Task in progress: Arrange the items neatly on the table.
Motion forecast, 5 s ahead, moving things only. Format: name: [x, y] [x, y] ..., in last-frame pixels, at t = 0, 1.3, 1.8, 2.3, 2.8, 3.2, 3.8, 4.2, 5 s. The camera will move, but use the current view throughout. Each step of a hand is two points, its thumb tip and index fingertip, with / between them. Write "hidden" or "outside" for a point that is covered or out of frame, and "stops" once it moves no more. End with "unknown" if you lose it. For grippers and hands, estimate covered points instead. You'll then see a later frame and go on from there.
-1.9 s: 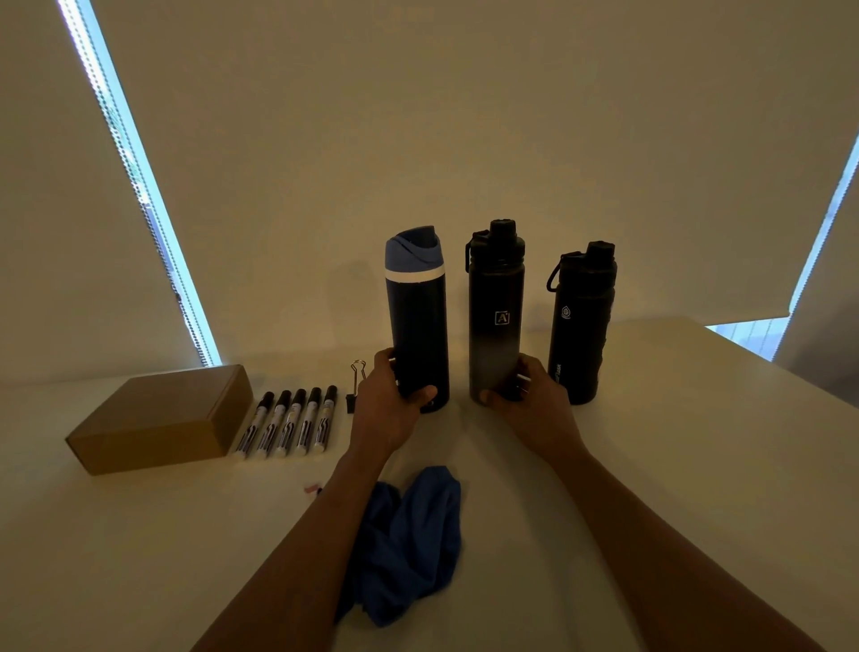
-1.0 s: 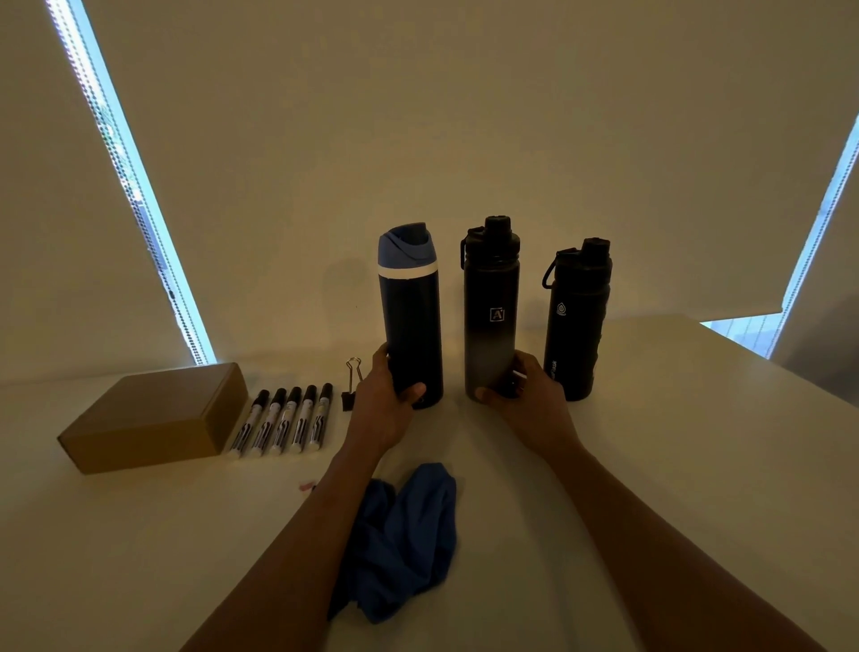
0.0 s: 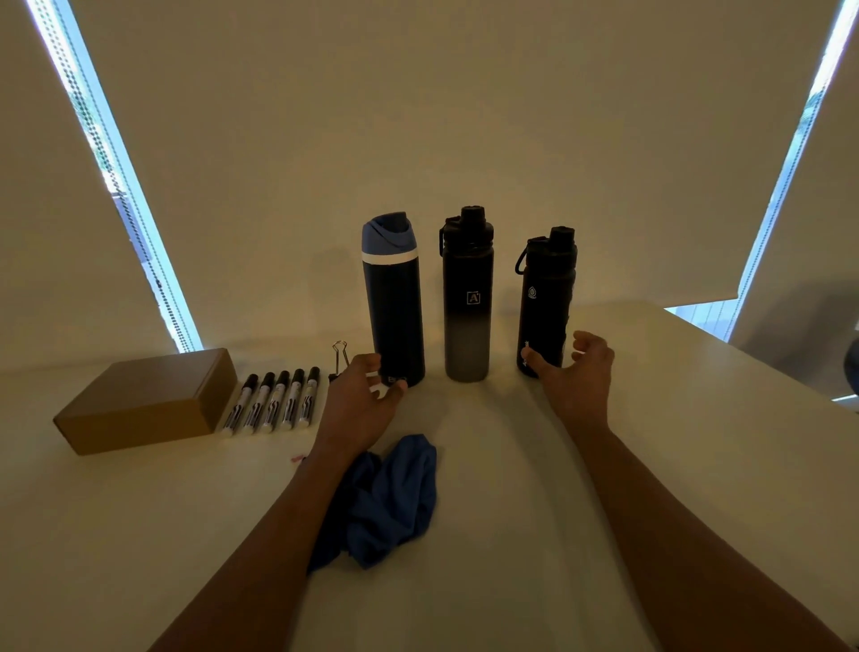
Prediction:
blue cloth: [381, 500] [381, 500] [381, 500] [381, 500] [346, 506] [333, 490] [294, 373] [294, 370] [339, 350]
black bottle with colorful DREA lettering: [546, 304] [527, 300] stops
left hand: [401, 382]/[380, 359] [402, 380]/[379, 355] [401, 386]/[386, 365] [380, 423]/[371, 423] [324, 434]/[326, 430] [348, 375]/[354, 371] [251, 206]/[243, 217] [178, 261]/[163, 264] [78, 166]/[91, 165]
right hand: [527, 351]/[576, 337] [501, 359]/[544, 334] [510, 365]/[550, 345] [429, 427]/[431, 421] [397, 420]/[388, 401] [369, 351]/[355, 330] [379, 332]/[382, 339] [452, 180]/[465, 223] [518, 163]/[508, 157]

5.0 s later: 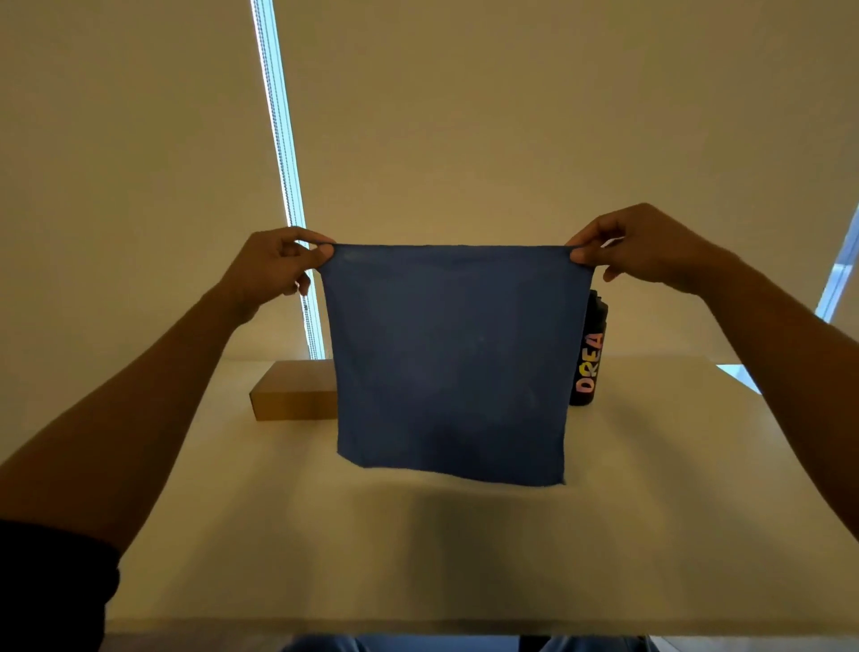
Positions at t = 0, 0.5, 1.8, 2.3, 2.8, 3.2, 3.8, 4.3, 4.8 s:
blue cloth: [454, 360] [450, 323] [463, 485] [453, 471] [459, 467] stops
left hand: [332, 249]/[333, 246] [316, 264]/[322, 277] [374, 443]/[372, 438] [358, 437]/[357, 429] [373, 434]/[378, 428] [375, 471]/[353, 467] [359, 486]/[349, 480] [347, 486]/[335, 486] [341, 494]/[330, 498]
right hand: [576, 257]/[570, 252] [580, 270]/[574, 271] [547, 444]/[548, 439] [552, 427]/[548, 413] [557, 454]/[579, 462] [529, 435]/[537, 430] [521, 434]/[520, 425] stops

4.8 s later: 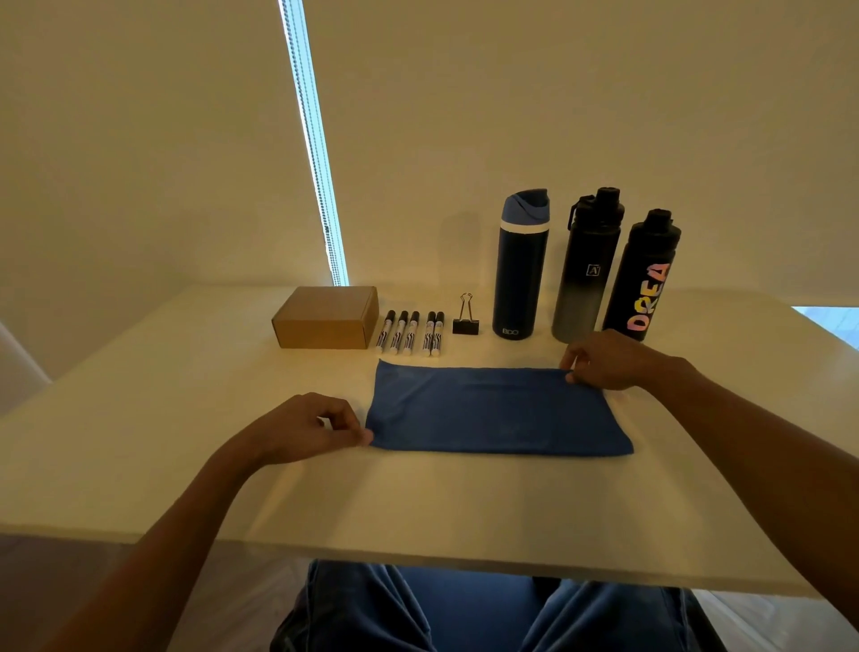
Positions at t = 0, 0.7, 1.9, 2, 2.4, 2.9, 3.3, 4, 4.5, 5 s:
blue cloth: [494, 410] [488, 411] [491, 409] [501, 407] [538, 397] [541, 392] [557, 387] [557, 404] [557, 386] [545, 381]
left hand: [369, 434]/[358, 438] [380, 439]/[359, 445] [394, 415]/[380, 407] [408, 403]/[395, 393] [529, 422]/[531, 404] [621, 437]/[607, 429] [614, 444]/[602, 431] [505, 453]/[509, 438] [495, 382]/[508, 374] [492, 358]/[496, 356]
right hand: [568, 378]/[564, 370] [435, 361]/[424, 358] [408, 351]/[388, 346] [419, 346]/[404, 344] [520, 335]/[502, 333] [597, 355]/[584, 349] [604, 371]/[593, 364] [632, 456]/[618, 439] [621, 389]/[618, 376] [594, 368]/[585, 361]

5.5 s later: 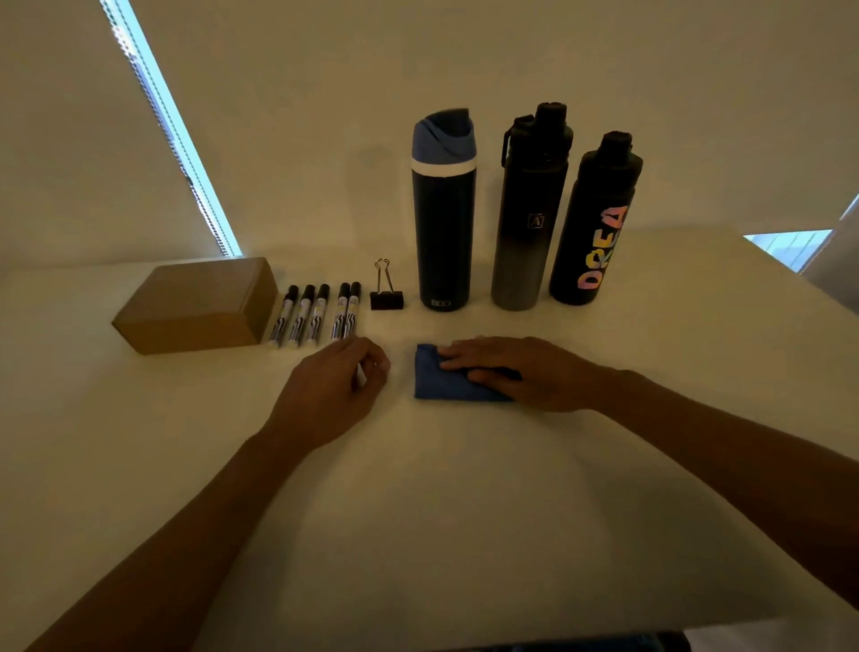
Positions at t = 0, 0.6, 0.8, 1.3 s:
blue cloth: [463, 376] [573, 394] [664, 413] [755, 445]
left hand: [381, 366]/[380, 361] [481, 416]/[479, 363] [493, 417]/[495, 363] [511, 425]/[512, 370]
right hand: [475, 377]/[446, 359] [572, 406]/[561, 364] [664, 428]/[659, 386] [750, 455]/[754, 415]

